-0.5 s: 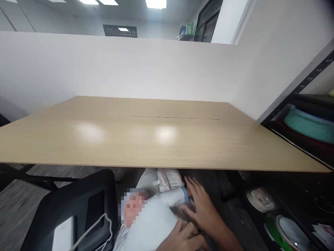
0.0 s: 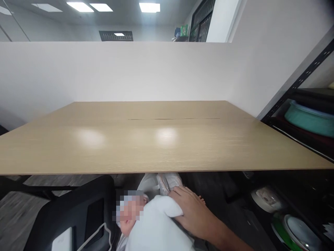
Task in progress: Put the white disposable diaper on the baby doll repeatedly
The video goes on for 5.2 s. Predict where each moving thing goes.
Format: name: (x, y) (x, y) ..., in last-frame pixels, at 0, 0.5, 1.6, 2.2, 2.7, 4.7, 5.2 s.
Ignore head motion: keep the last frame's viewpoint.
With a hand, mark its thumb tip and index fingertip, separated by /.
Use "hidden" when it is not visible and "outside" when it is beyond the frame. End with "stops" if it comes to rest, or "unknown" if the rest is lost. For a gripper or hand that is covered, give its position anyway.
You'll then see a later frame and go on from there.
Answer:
baby doll in white outfit: (159, 234) (180, 227) (162, 127) (162, 124) (161, 123) (160, 118) (160, 118)
white disposable diaper: (169, 183) hidden hidden hidden hidden hidden (166, 193)
right hand: (177, 213)/(169, 208) (216, 190)/(209, 185) (174, 122)/(177, 120) (180, 123)/(181, 117) (189, 122)/(189, 122) unknown

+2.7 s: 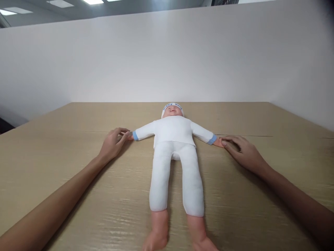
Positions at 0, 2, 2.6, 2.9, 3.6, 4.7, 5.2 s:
baby doll in white outfit: (174, 139) (178, 149) (178, 149) (178, 149) (178, 149) (185, 139) (180, 137)
white disposable diaper: hidden hidden outside outside outside (173, 236) (173, 220)

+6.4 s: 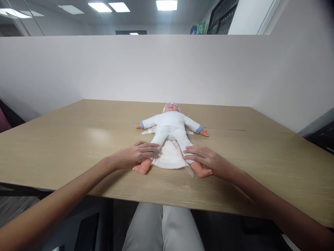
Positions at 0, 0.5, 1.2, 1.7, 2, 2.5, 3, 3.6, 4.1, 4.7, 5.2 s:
white disposable diaper: (170, 153) (170, 154) (171, 128) (171, 134) (173, 135) (171, 139) (170, 137) (169, 138) (170, 133) (167, 137) (168, 138)
left hand: (145, 159)/(162, 159) (158, 168)/(160, 161) (166, 114)/(163, 117) (164, 118)/(162, 120) (176, 116)/(176, 116) (185, 129)/(184, 125) (186, 136)/(184, 125) (184, 135)/(183, 124) (169, 121)/(170, 116) (149, 135)/(143, 137) (160, 122)/(155, 128)
right hand: (198, 160)/(184, 159) (185, 168)/(179, 155) (181, 117)/(179, 119) (185, 124)/(187, 125) (192, 135)/(192, 135) (188, 137)/(195, 139) (189, 129)/(196, 136) (180, 127)/(181, 127) (182, 135)/(178, 124) (155, 129)/(156, 127) (156, 132)/(155, 118)

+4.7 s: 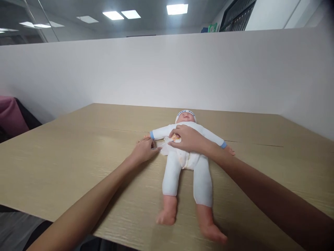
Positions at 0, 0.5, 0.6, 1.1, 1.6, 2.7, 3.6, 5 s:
left hand: (161, 148)/(154, 150) (177, 135)/(169, 142) (181, 135)/(174, 142) (177, 134)/(172, 134) (176, 133)/(172, 132) (185, 165)/(181, 166) (186, 166)/(178, 159) (171, 151)/(167, 142)
right hand: (170, 143)/(171, 139) (170, 145)/(168, 128) (170, 144)/(169, 126) (177, 134)/(172, 126) (190, 133)/(182, 133) (193, 174)/(191, 170) (196, 165)/(201, 168) (222, 164)/(219, 157)

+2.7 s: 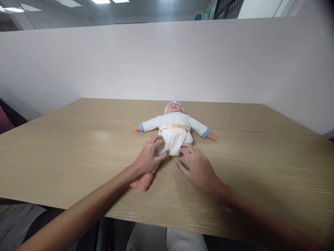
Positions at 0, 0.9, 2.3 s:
left hand: (170, 151)/(166, 152) (171, 151)/(164, 147) (157, 139)/(154, 132)
right hand: (177, 159)/(176, 155) (181, 151)/(185, 153) (202, 148)/(201, 143)

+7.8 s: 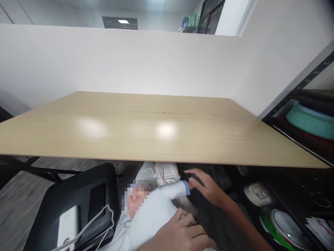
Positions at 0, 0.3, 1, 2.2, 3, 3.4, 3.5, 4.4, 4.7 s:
baby doll in white outfit: (159, 223) (164, 219) (178, 215) (163, 115) (163, 111) stops
white disposable diaper: (167, 174) (167, 174) (167, 174) (167, 174) (167, 174) (167, 174) (167, 174) (166, 179) (166, 181)
left hand: outside/(215, 242) outside/(201, 242) (136, 218)/(137, 193) (149, 111)/(145, 109) (145, 110)/(144, 105) unknown
right hand: (190, 179)/(185, 174) (172, 201)/(173, 191) (203, 180)/(199, 170) (177, 113)/(180, 110) (177, 117)/(182, 106) unknown

